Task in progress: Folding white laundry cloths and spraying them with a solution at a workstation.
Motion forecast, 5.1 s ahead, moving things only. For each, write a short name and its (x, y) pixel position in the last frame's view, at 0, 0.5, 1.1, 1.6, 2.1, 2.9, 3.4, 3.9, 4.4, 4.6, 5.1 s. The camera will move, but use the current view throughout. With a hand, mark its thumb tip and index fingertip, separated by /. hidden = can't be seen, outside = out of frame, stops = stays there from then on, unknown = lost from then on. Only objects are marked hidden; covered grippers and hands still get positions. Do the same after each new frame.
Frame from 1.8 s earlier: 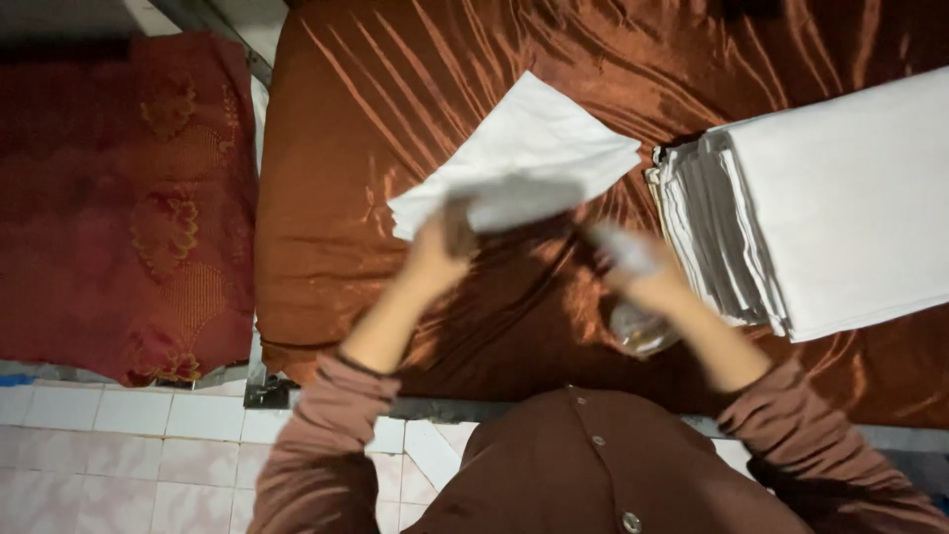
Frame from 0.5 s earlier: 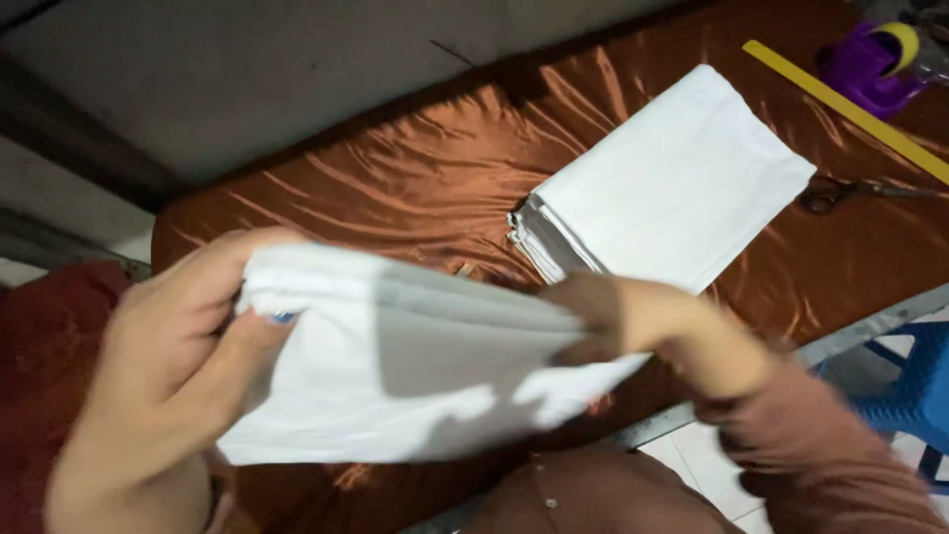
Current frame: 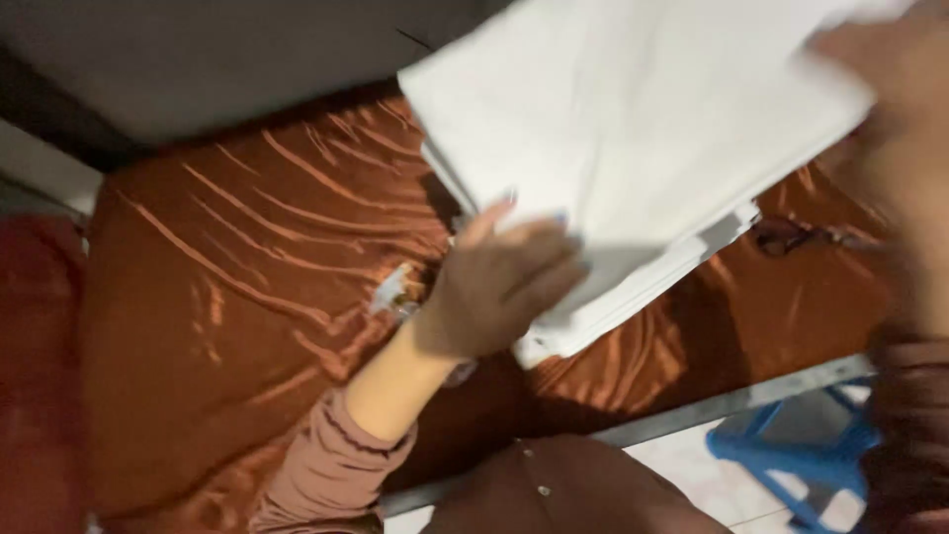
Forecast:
folded white cloth: (638, 133) (637, 197) (617, 215) stops
clear spray bottle: (415, 311) (415, 311) (415, 311) (415, 311) (419, 367) (748, 401) (852, 352) (856, 204) (528, 469) (515, 463) (427, 415)
left hand: (576, 278)/(577, 258) (559, 328)/(584, 303) (571, 148)/(535, 123) (523, 217)/(476, 177) (469, 392)/(408, 377) (628, 450)/(629, 423) (465, 357)/(465, 346) (566, 304)/(560, 277) (549, 455)/(509, 411) (521, 431)/(495, 405) (445, 368)/(444, 321)
right hand: (784, 146)/(768, 96) (763, 251)/(730, 214) (604, 106)/(609, 78) (612, 97)/(613, 78) (637, 229)/(626, 174) (729, 418)/(690, 372) (839, 320)/(821, 266) (800, 168)/(768, 140) (751, 387)/(706, 286) (766, 331)/(729, 274) (777, 357)/(755, 298)

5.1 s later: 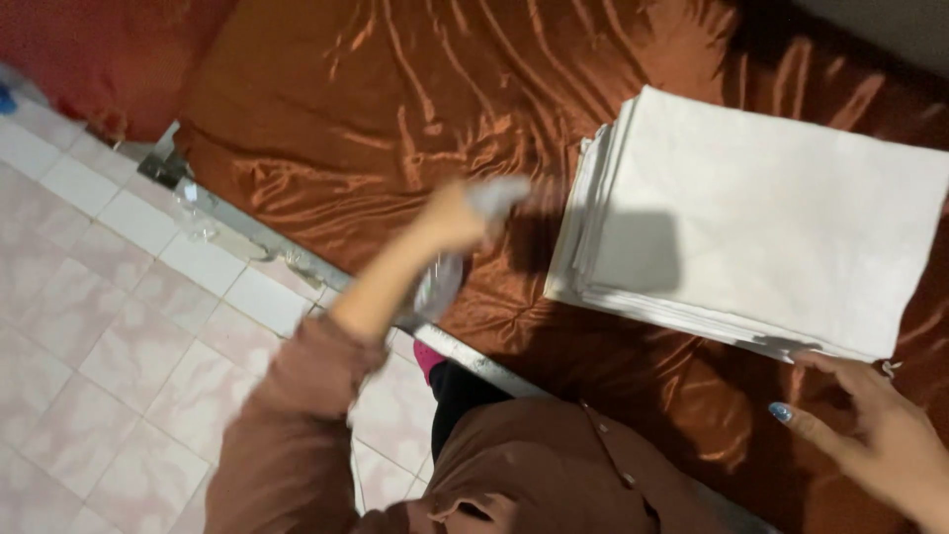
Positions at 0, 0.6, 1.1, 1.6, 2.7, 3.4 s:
folded white cloth: (764, 225) (764, 225) (764, 225) (764, 225) (708, 257) (715, 258)
stack of folded white cloths: (749, 234) (749, 234) (749, 234) (749, 234) (701, 262) (708, 266)
clear spray bottle: (452, 255) (648, 67) (754, 342) (851, 421) (940, 356) (940, 356)
left hand: (500, 226)/(527, 188) (678, 80)/(692, 80) (801, 295)/(796, 228) (626, 184)/(607, 121) (573, 198)/(575, 214) (589, 210)/(596, 237)
right hand: (783, 415)/(804, 359) (799, 460)/(829, 421) (754, 367)/(794, 271) (886, 378)/(884, 330) (777, 279)/(787, 286) (739, 303)/(753, 300)

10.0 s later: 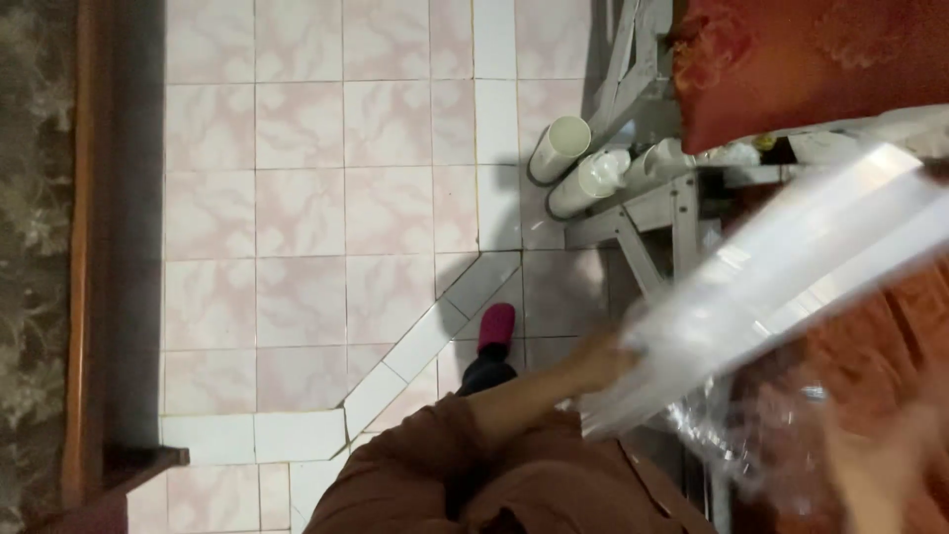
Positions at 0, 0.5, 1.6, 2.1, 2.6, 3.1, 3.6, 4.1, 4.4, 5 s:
roll of clear plastic bags: (756, 289) (584, 265) (557, 347) (551, 300) hidden hidden hidden hidden hidden hidden
roll of clear plastic bags: (605, 171) (605, 171) (605, 171) (586, 229) (570, 277) (577, 312) (667, 395) outside outside hidden
crinkled clear plastic sheet: hidden hidden hidden hidden hidden hidden hidden (877, 519) outside hidden
left hand: (665, 381)/(682, 361) (662, 417)/(676, 402) (545, 353)/(548, 352) (579, 287)/(559, 280) (504, 381)/(492, 377) (434, 512)/(421, 505) (499, 464)/(490, 422) (582, 470)/(596, 461) (717, 531)/(787, 504) unknown
right hand: (794, 408)/(880, 371) (629, 313)/(632, 272) (563, 349)/(584, 311) (563, 292)/(575, 285) (565, 325)/(565, 310) (675, 356)/(665, 336) unknown

